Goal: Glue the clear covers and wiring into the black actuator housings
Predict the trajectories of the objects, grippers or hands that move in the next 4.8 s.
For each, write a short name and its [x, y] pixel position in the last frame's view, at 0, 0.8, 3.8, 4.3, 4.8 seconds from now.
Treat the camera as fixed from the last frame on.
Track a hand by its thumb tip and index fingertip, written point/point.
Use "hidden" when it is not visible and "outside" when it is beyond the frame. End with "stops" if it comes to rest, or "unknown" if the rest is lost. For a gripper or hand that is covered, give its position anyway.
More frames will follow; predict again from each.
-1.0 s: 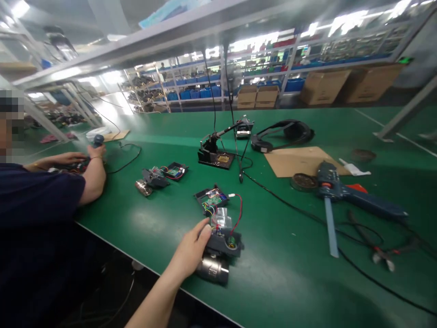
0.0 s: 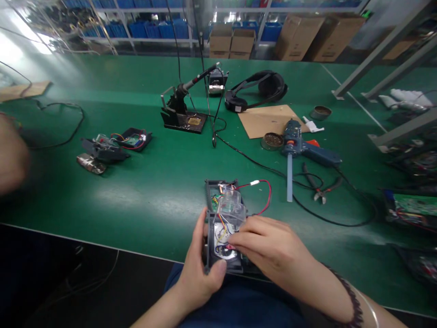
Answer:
black actuator housing with wired circuit board: [227, 241] [230, 247] [225, 217] [227, 223] [213, 207]
left hand: [225, 256]/[205, 211] [227, 259]/[210, 216] [228, 239]/[198, 201] [226, 239]/[197, 207] [193, 218]/[190, 193]
right hand: [236, 239]/[229, 249] [243, 239]/[240, 255] unknown

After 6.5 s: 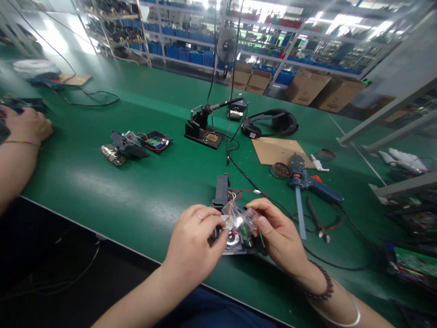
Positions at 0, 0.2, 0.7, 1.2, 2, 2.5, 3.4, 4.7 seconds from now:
black actuator housing with wired circuit board: [238, 240] [241, 242] [237, 237] [233, 244] [231, 244] [230, 249] [229, 255] [230, 247]
clear plastic cover: [240, 220] [245, 222] [243, 225] [236, 236] [231, 235] [229, 237] [227, 249] [226, 238]
left hand: [223, 226]/[225, 227] [228, 221]/[229, 225] [217, 215]/[220, 215] [212, 220]/[212, 204] [226, 206]/[232, 212] [232, 219]/[228, 221] [226, 223]/[224, 226] [214, 214]/[209, 218]
right hand: [258, 218]/[247, 213] [261, 219]/[250, 212] [261, 227]/[249, 219] [248, 248]/[237, 233] [243, 248]/[234, 234] [243, 250]/[232, 237] [241, 249]/[231, 237] [242, 257]/[232, 242]

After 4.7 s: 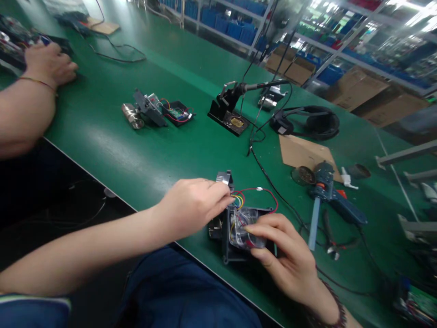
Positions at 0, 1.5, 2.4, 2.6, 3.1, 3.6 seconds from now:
clear plastic cover: [245, 228] [246, 249] [246, 245] [244, 242] [241, 229] [239, 228]
left hand: [230, 200]/[222, 202] [240, 238]/[243, 230] [250, 238]/[247, 235] [250, 233]/[244, 236] [250, 221]/[242, 222] [251, 218]/[243, 219]
right hand: [256, 250]/[245, 232] [260, 235]/[272, 208] [256, 233]/[260, 211] [255, 231]/[261, 213] [257, 235]/[261, 209] [262, 234]/[262, 207]

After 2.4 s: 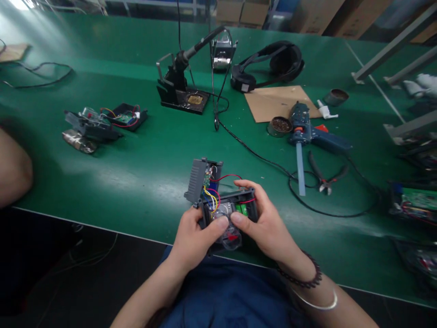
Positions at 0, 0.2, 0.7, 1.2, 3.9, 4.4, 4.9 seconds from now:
black actuator housing with wired circuit board: [229, 215] [234, 216] [243, 219] [244, 218] hidden [280, 260] [284, 264]
clear plastic cover: [227, 226] [226, 224] [225, 214] [226, 214] [245, 291] [254, 261] [258, 262]
left hand: [227, 219]/[230, 214] [227, 213]/[227, 216] [223, 202]/[224, 203] [222, 199]/[224, 199] [205, 287]/[235, 250] [240, 256]/[248, 227] [242, 253]/[250, 230]
right hand: [229, 212]/[234, 187] [229, 210]/[236, 188] [232, 214]/[235, 183] [235, 211]/[236, 181] [244, 207]/[229, 198] [248, 199]/[238, 194] [244, 197]/[237, 193]

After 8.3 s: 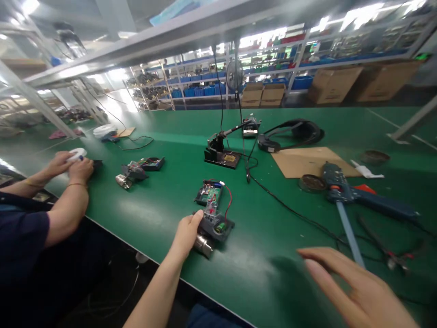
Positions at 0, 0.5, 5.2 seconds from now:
black actuator housing with wired circuit board: [216, 227] [279, 250] [287, 249]
clear plastic cover: [212, 206] [262, 263] [266, 227]
left hand: [202, 210]/[204, 227] [259, 279]/[254, 245] [270, 284]/[269, 260]
right hand: [306, 265]/[296, 255] [295, 271]/[277, 252] unknown

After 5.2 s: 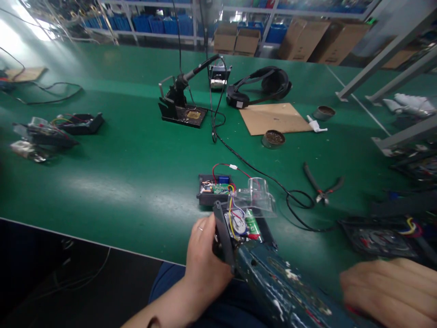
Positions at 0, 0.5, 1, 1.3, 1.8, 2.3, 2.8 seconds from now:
black actuator housing with wired circuit board: [242, 228] [230, 231] [224, 222] [225, 221] [225, 227] [219, 233] [211, 235]
blue hot glue gun: hidden hidden [318, 137] [296, 136] [287, 141] stops
clear plastic cover: [255, 197] [255, 197] [255, 197] [255, 197] [222, 211] [222, 226] [221, 222]
left hand: [226, 239]/[226, 219] [244, 256]/[220, 217] [213, 257]/[208, 206] [207, 255]/[211, 205] [221, 260]/[212, 208] [226, 276]/[216, 213] [200, 203]/[207, 207]

